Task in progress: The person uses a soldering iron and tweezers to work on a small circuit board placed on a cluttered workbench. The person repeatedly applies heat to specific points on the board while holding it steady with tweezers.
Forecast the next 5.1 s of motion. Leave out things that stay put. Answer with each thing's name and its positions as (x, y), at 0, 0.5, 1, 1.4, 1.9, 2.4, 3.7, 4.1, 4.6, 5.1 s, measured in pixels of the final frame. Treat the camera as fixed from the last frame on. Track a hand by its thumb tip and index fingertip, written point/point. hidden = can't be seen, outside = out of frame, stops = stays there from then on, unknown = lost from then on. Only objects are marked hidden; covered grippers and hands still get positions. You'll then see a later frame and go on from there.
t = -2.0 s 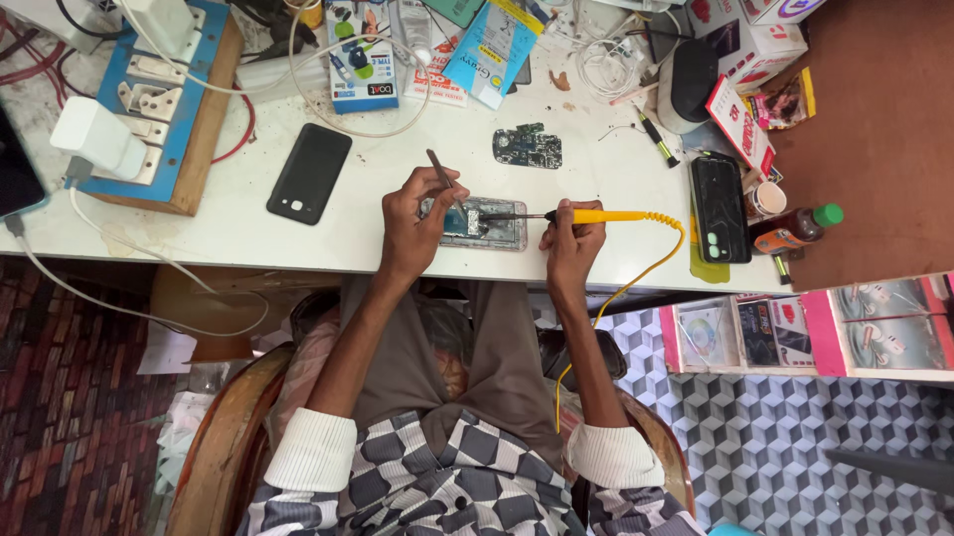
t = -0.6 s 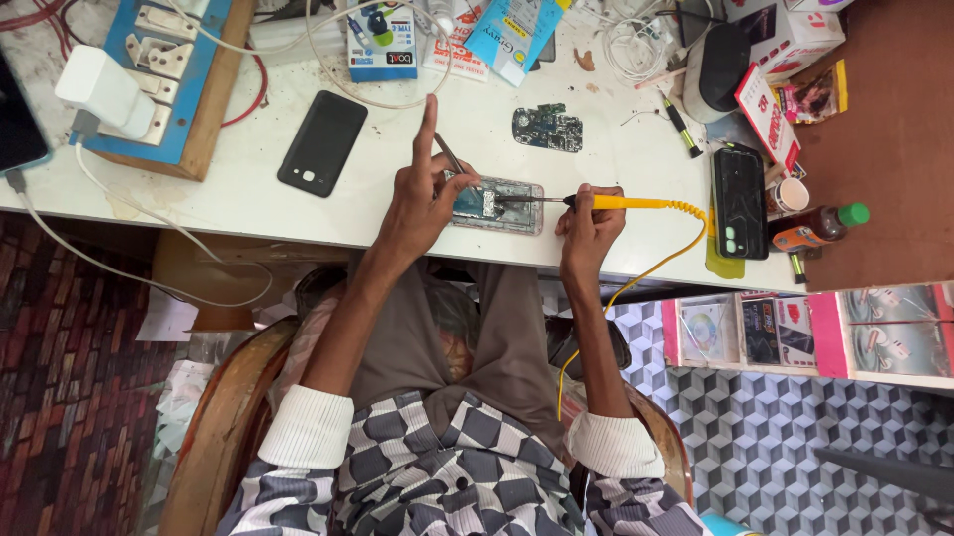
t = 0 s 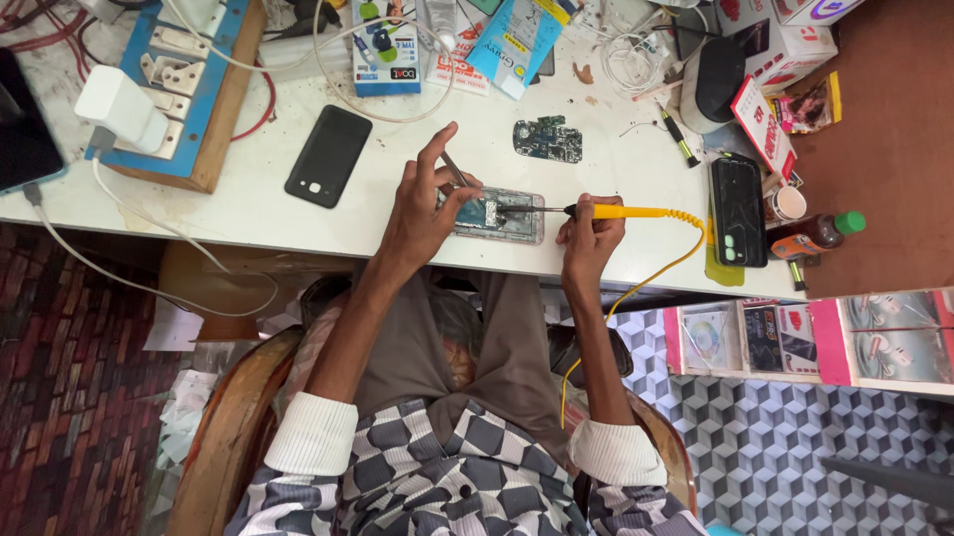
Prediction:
left hand: (479, 189)/(453, 123) (466, 181)/(453, 125) (471, 185)/(454, 128) (462, 180)/(451, 127) (465, 188)/(454, 139) (466, 194)/(446, 133) (460, 198)/(441, 141) stops

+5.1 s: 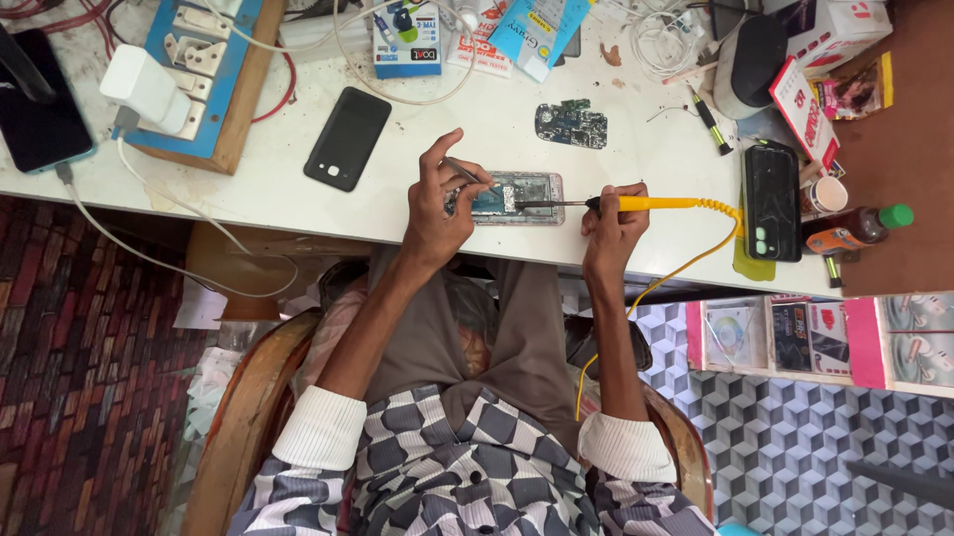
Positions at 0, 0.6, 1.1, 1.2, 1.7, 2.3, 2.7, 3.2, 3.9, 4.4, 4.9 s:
metal tweezers: (465, 174) (464, 173) (464, 172) (464, 173) (464, 170) (470, 155) (439, 187) (443, 146) (405, 152) (432, 166) (444, 182)
left hand: (477, 185)/(458, 130) (475, 182)/(455, 130) (475, 184)/(452, 126) (472, 184)/(451, 126) (474, 180)/(453, 122) (476, 167)/(467, 117) (463, 190)/(398, 146) (466, 145)/(398, 114) (426, 153)/(410, 117) (447, 171)/(444, 158) (463, 204)/(433, 184)

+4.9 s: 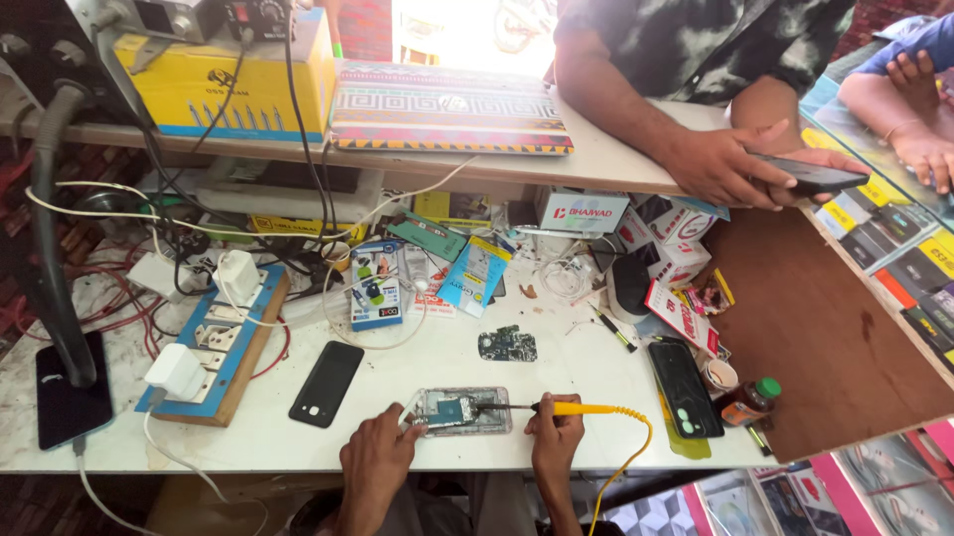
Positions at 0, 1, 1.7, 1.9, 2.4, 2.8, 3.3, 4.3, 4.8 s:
metal tweezers: (408, 408) (414, 398) (430, 386) (435, 389) (438, 395) (432, 387) (436, 379) (440, 382) (444, 385)
left hand: (424, 424)/(400, 411) (407, 377)/(418, 379) (416, 365)/(429, 374) (431, 374)/(435, 380) (431, 384)/(437, 386) (427, 378)/(435, 383) (434, 367)/(442, 374) (445, 382)/(432, 348) (448, 386)/(437, 355)

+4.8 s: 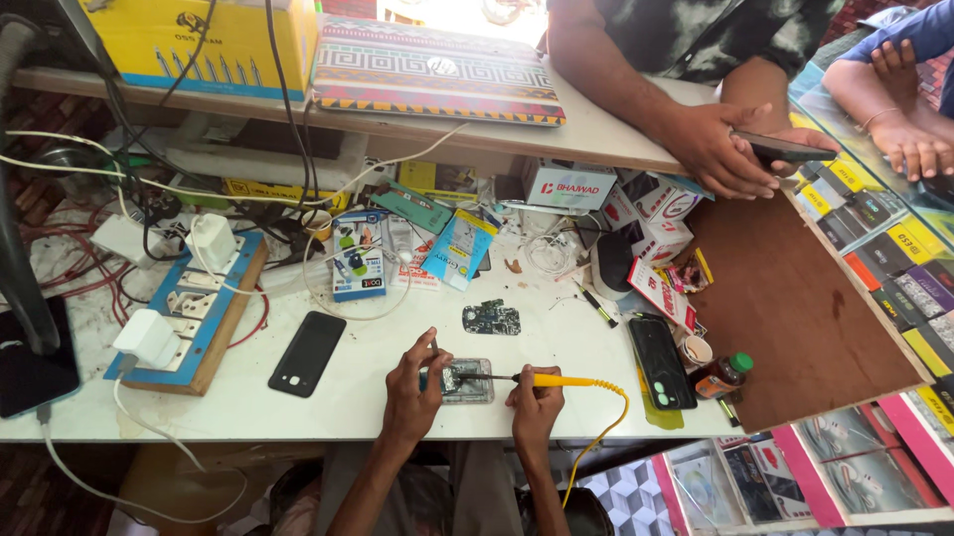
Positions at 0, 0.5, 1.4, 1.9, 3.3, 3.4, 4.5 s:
right hand: (527, 367)/(527, 376) (528, 369)/(528, 377) (530, 367)/(531, 376) (542, 363)/(538, 372) (544, 365)/(542, 379) (546, 368)/(546, 378) (533, 378)/(537, 392)

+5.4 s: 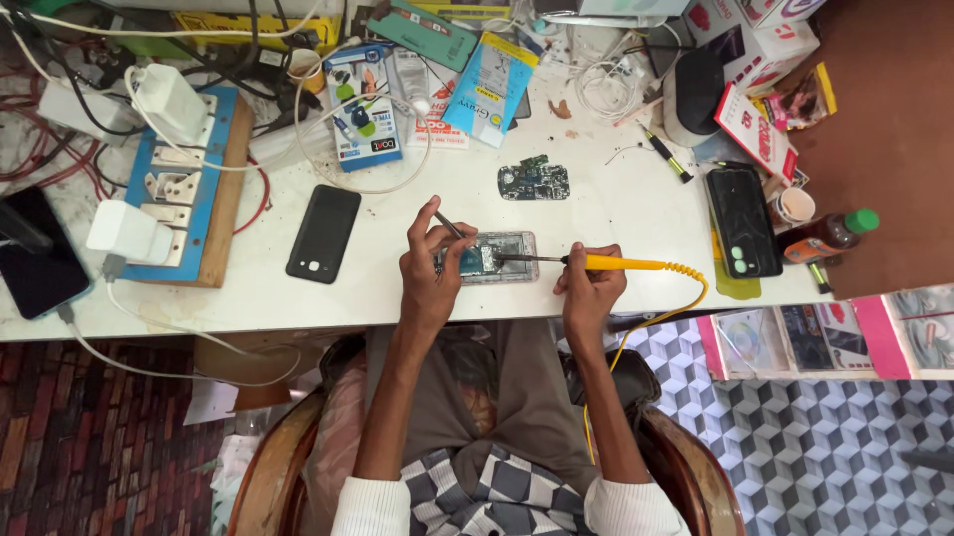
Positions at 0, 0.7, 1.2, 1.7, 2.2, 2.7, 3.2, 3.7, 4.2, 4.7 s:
metal tweezers: (453, 229) (458, 225) (461, 224) (461, 222) (458, 216) (459, 218) (462, 220) (473, 226) stops
left hand: (464, 238)/(436, 197) (468, 239)/(442, 195) (471, 233)/(445, 193) (471, 234)/(445, 192) (470, 229)/(443, 183) (474, 233)/(440, 184) (475, 232)/(447, 184) (486, 240)/(464, 190) stops

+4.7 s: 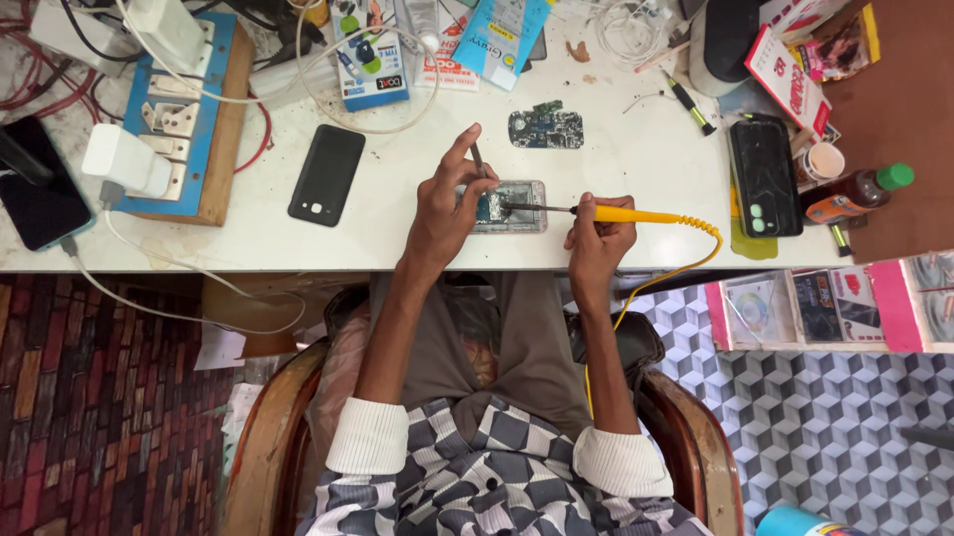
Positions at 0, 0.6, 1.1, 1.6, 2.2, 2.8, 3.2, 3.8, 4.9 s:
yellow soldering iron: (601, 213) (600, 212) (600, 212) (600, 213) (625, 198) (605, 205) stops
right hand: (589, 194)/(593, 207) (587, 195)/(594, 207) (586, 194)/(591, 206) (586, 194)/(592, 207) (614, 177)/(615, 201) (592, 184)/(593, 201) (598, 185)/(594, 204) (595, 185)/(592, 203) (601, 185)/(601, 204)

